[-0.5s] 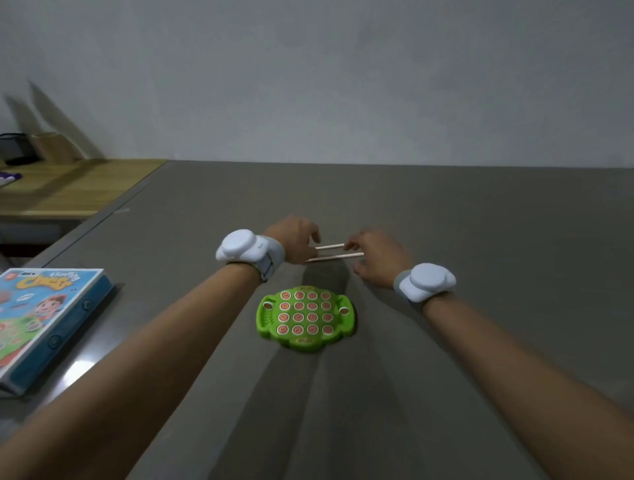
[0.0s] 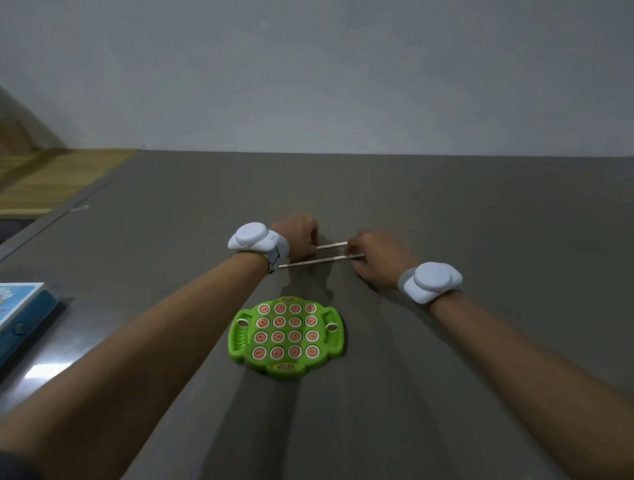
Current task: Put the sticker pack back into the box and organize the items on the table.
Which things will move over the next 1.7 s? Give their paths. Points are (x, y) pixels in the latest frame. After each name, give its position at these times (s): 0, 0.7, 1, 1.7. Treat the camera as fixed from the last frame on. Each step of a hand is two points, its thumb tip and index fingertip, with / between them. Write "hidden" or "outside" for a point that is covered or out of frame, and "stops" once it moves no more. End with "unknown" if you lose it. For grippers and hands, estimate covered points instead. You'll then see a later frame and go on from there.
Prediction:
light wooden chopstick: (323, 260) (315, 269) (294, 290) (238, 425)
light wooden chopstick: (332, 245) (329, 242) (319, 247) (306, 275)
left hand: (311, 249)/(313, 246) (298, 241)/(302, 241) (277, 244)/(284, 244) (260, 274)/(269, 271)
right hand: (359, 259)/(348, 255) (359, 269)/(354, 268) (351, 289)/(342, 288) (304, 413)/(296, 405)

